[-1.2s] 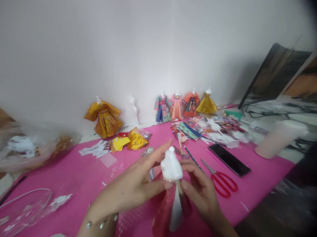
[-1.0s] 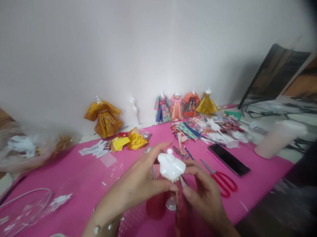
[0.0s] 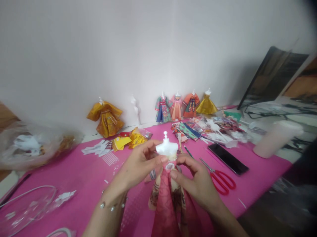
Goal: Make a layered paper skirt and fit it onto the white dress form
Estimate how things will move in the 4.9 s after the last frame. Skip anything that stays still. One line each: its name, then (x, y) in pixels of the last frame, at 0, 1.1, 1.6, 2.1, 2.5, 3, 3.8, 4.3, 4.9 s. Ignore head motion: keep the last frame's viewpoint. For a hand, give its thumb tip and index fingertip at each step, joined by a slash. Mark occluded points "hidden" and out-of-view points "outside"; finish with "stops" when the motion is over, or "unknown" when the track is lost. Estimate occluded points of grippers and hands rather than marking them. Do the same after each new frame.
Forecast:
white dress form with red layered paper skirt: (169, 170) (172, 180) (170, 181) (171, 179) (173, 180) (172, 177) (175, 173) (175, 175) (178, 175)
left hand: (172, 158)/(168, 148) (174, 174)/(171, 158) (173, 172)/(167, 161) (169, 176)/(170, 155) (173, 174)/(169, 159) (171, 169)/(170, 153) (174, 169)/(175, 148) (172, 175)/(174, 147) (183, 177)/(180, 160)
right hand: (171, 170)/(174, 169) (176, 170)/(176, 159) (176, 166)/(175, 160) (180, 163)/(177, 157) (180, 162)/(179, 159) (180, 172)/(177, 153) (185, 161)/(177, 145) (182, 152)/(179, 149) (184, 154)/(181, 144)

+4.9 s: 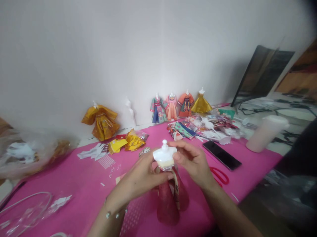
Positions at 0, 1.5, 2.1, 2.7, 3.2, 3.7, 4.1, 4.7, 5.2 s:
white dress form with red layered paper skirt: (168, 173) (158, 177) (161, 174) (136, 171) (140, 168) (135, 167) (91, 183) (95, 174) (102, 171)
left hand: (173, 175)/(171, 159) (166, 179)/(172, 168) (168, 178)/(172, 163) (142, 169)/(145, 158) (147, 166)/(143, 164) (140, 166)/(140, 159) (96, 181)/(102, 164) (101, 168)/(107, 159) (109, 166)/(115, 154)
right hand: (173, 153)/(171, 144) (176, 185)/(172, 189) (190, 178)/(184, 181) (176, 166)/(179, 173) (167, 158)/(169, 169) (170, 156)/(172, 162) (160, 151)/(162, 158) (144, 148)/(145, 146) (140, 142)/(142, 145)

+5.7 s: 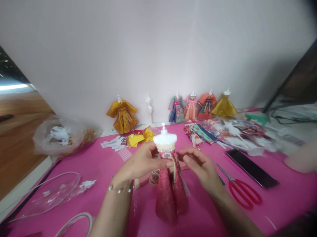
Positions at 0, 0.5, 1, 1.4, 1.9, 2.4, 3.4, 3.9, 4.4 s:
white dress form with red layered paper skirt: (167, 163) (185, 173) (188, 178) (206, 196) outside outside outside stops
left hand: (175, 165)/(173, 158) (195, 175)/(192, 165) (196, 179)/(190, 157) (219, 203)/(207, 174) outside/(208, 212) outside/(206, 222) outside/(213, 227) outside/(210, 224) outside/(208, 223)
right hand: (183, 156)/(180, 154) (197, 177)/(196, 171) (197, 171)/(196, 157) (215, 183)/(204, 159) (223, 224)/(204, 204) (214, 218)/(198, 209) (209, 222)/(197, 207) (211, 218)/(197, 207) (208, 218)/(197, 209)

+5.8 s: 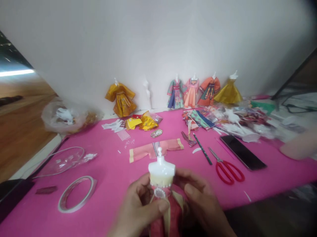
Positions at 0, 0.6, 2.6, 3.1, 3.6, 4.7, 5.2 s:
white dress form with red layered paper skirt: (162, 197) (153, 174) (150, 164) (152, 165) (150, 165) (151, 164) (152, 168)
left hand: (174, 203)/(169, 181) (159, 173)/(156, 157) unknown
right hand: (184, 187)/(175, 174) (167, 180)/(166, 170) (174, 182)/(178, 170) (174, 185)/(177, 174) (175, 185)/(175, 176) (177, 179)/(176, 173) (171, 177)/(171, 171)

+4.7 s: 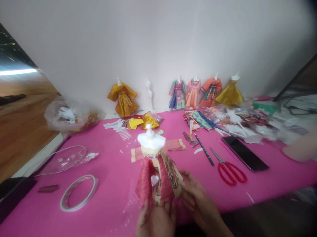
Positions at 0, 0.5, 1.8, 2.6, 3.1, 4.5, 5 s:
left hand: (151, 195)/(157, 179) (156, 203)/(162, 192) (172, 200)/(160, 184) unknown
right hand: (180, 179)/(179, 173) (174, 176)/(174, 171) (173, 191)/(176, 175) (182, 184)/(184, 176) (173, 190)/(172, 188) (163, 167)/(165, 172) (167, 165)/(168, 173)

